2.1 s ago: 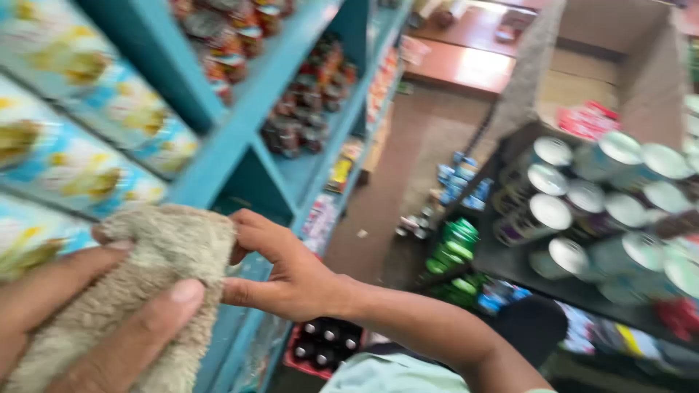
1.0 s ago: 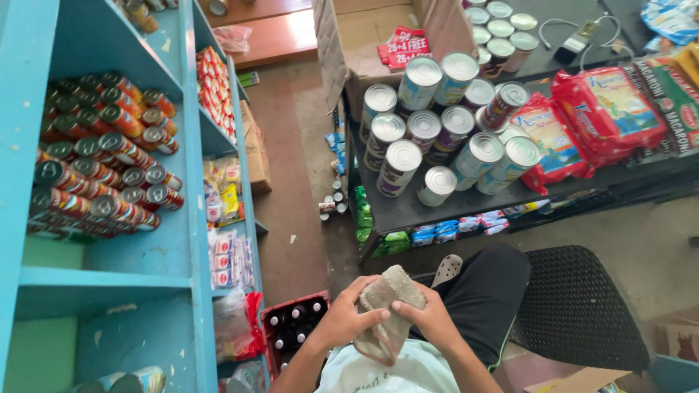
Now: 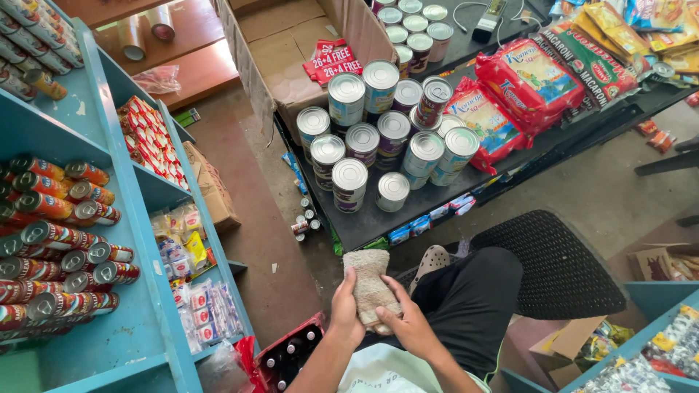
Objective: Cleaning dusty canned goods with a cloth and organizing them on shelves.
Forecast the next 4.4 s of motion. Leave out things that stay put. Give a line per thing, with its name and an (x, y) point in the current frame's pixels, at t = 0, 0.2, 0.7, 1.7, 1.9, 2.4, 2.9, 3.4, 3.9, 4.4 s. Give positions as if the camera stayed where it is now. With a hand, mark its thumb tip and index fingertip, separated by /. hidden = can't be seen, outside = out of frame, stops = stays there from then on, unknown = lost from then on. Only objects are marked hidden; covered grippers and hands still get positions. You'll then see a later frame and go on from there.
beige cleaning cloth: (369, 286) (367, 285) (361, 283) (444, 200) (445, 196) (403, 243) (366, 290) (382, 299) (370, 296) (375, 308)
light blue Doreen milk can: (458, 150) (458, 150) (458, 150) (462, 142) (466, 144) (444, 243) (395, 293) (388, 310) (383, 315) (391, 303)
left hand: (348, 270)/(367, 269) (347, 271)/(364, 268) (341, 262)/(369, 262) (459, 193)/(446, 185) (459, 193)/(446, 186) (407, 247)/(409, 228) (361, 283)/(368, 275) (379, 317)/(380, 300) (369, 309)/(368, 290) (366, 322)/(373, 310)
right hand: (378, 311)/(381, 278) (377, 311)/(380, 279) (404, 280)/(400, 267) (435, 165)/(464, 133) (436, 164)/(466, 136) (434, 269)/(444, 232) (388, 310)/(397, 268) (369, 327)/(379, 278) (378, 332)/(378, 289) (386, 326)/(393, 278)

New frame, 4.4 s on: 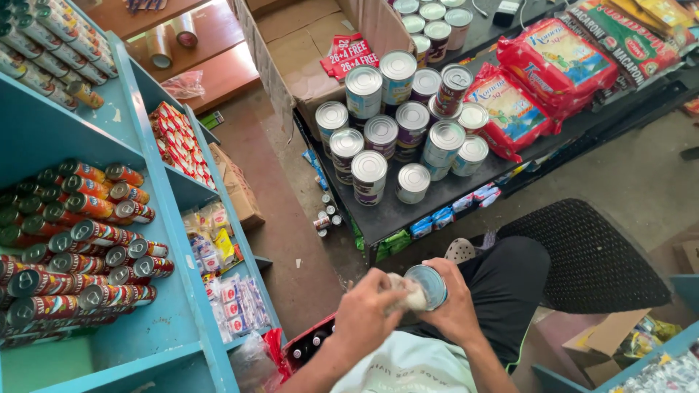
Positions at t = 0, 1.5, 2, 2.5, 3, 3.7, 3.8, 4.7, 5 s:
beige cleaning cloth: (406, 295) (402, 280) (412, 313) (399, 286) (412, 321) (425, 308) (430, 318) (396, 297) (388, 304)
light blue Doreen milk can: (423, 289) (415, 299) (415, 293) (413, 300) (409, 300) (418, 303) (419, 303) (402, 315) (403, 305)
left hand: (397, 309)/(404, 297) (403, 285)/(403, 278) (409, 326)/(401, 317) (395, 291)/(399, 290) (408, 338)/(409, 325) (422, 320)/(423, 307) (426, 329)/(426, 315) (392, 306)/(394, 295) (381, 316)/(379, 298)
right hand: (416, 315)/(423, 266) (402, 320)/(413, 276) (406, 310)/(414, 270) (403, 321)/(408, 277) (404, 308)/(406, 277) (408, 317)/(410, 281) (414, 309)/(413, 278) (398, 330)/(390, 288) (402, 321)/(395, 279)

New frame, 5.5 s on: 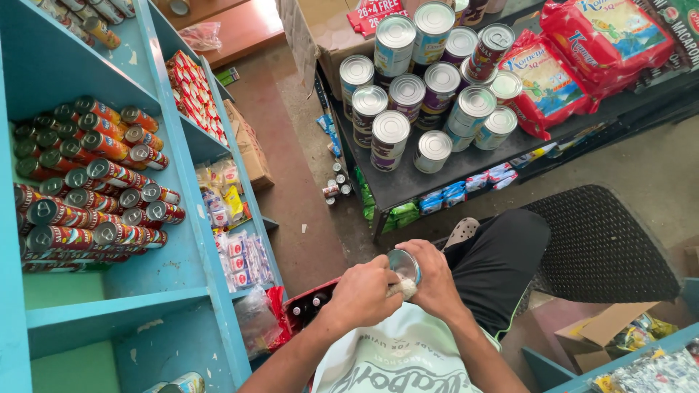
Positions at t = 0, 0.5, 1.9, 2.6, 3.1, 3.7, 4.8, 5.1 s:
beige cleaning cloth: (403, 287) (406, 280) (411, 259) (428, 279) (406, 257) (417, 260) (440, 279) (412, 240)
light blue Doreen milk can: (402, 269) (411, 265) (421, 266) (421, 267) (418, 269) (427, 269) (439, 264) (441, 264)
left hand: (396, 296)/(392, 289) (397, 289)/(396, 277) (408, 270)/(411, 254) (424, 292)/(428, 276) (402, 262)/(407, 244) (411, 270)/(414, 248) (436, 286)/(443, 274) (408, 251)/(411, 235)
right hand: (398, 287)/(399, 248) (403, 279)/(412, 244) (412, 288)/(416, 244) (414, 289)/(418, 248) (411, 288)/(417, 247) (421, 289)/(428, 248) (431, 286)/(441, 245) (430, 283)/(444, 243)

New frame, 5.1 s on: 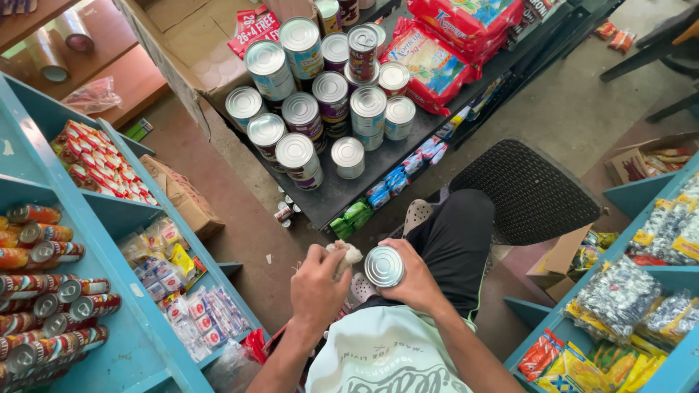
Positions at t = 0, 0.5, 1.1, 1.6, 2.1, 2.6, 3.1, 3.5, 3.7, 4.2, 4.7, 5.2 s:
beige cleaning cloth: (345, 257) (366, 261) (368, 276) (368, 259) (368, 295) (331, 275) (352, 269) (361, 273) (345, 270) (347, 272) (367, 277) (344, 260)
left hand: (345, 269)/(343, 252) (366, 270)/(364, 258) (367, 287)/(365, 277) (370, 269)/(366, 256) (371, 307)/(371, 290) (334, 266)/(332, 251) (354, 263)/(353, 252) (368, 277)/(361, 263) (348, 259)/(346, 249) (352, 261)/(348, 248) (378, 284)/(368, 266) (353, 262)/(344, 248)
right hand: (379, 289)/(380, 246) (374, 292)/(367, 250) (374, 287)/(377, 243) (359, 296)/(363, 252) (380, 279)/(396, 227) (387, 266)/(387, 230) (394, 275)/(376, 234) (394, 275)/(376, 235) (399, 281)/(373, 238) (406, 278)/(370, 234) (409, 253)/(381, 230) (415, 249)/(378, 240)

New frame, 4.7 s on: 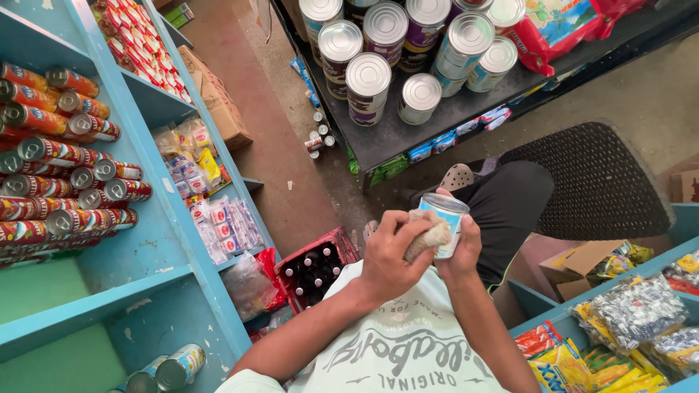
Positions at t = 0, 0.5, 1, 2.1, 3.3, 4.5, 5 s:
beige cleaning cloth: (426, 235) (401, 211) (406, 214) (412, 211) (429, 229) (404, 225) (404, 218)
light blue Doreen milk can: (440, 225) (434, 232) (432, 233) (431, 229) (433, 239) (430, 228) (432, 225)
left hand: (436, 245)/(430, 224) (412, 215)/(404, 198) (417, 222)/(409, 202) (421, 222)/(416, 204) (430, 238)/(437, 226) (403, 232)/(415, 226) (407, 231)/(414, 216)
right hand: (470, 221)/(441, 189) (475, 218)/(432, 199) (466, 216)/(433, 197) (466, 210)/(433, 200) (463, 212)/(427, 206) (466, 209)/(432, 198) (468, 210)/(437, 199)

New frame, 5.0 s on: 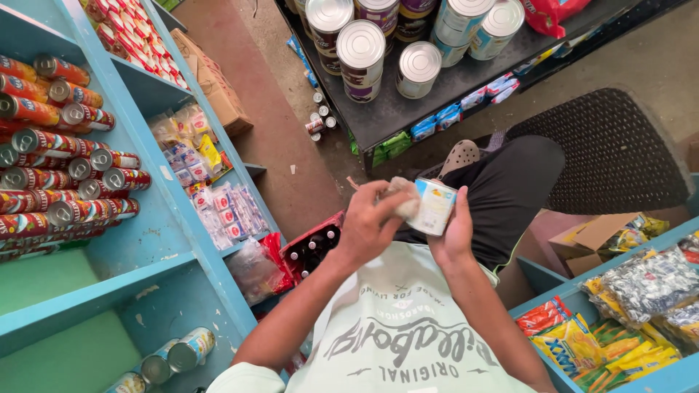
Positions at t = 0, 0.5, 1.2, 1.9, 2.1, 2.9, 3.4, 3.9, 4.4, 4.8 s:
beige cleaning cloth: (401, 199) (403, 199) (403, 198) (422, 213) (400, 194) (382, 211) (407, 205) (405, 206) (420, 215) (416, 206)
light blue Doreen milk can: (431, 206) (434, 213) (432, 213) (437, 214) (430, 217) (419, 218) (432, 222) stops
left hand: (404, 212)/(411, 196) (413, 209)/(409, 190) (413, 206)/(407, 191) (429, 222)/(429, 199) (412, 200)/(405, 182) (382, 189)/(384, 182) (416, 213)/(411, 196) (414, 214)/(407, 194) (428, 224)/(423, 204) (421, 217)/(419, 200)
right hand: (468, 189)/(437, 179) (470, 193)/(432, 180) (468, 193)/(431, 179) (470, 193)/(432, 183) (468, 193)/(429, 185) (454, 189)/(417, 197) (461, 194)/(427, 193) (457, 181)/(424, 186) (453, 190)/(426, 194) (451, 185)/(417, 188)

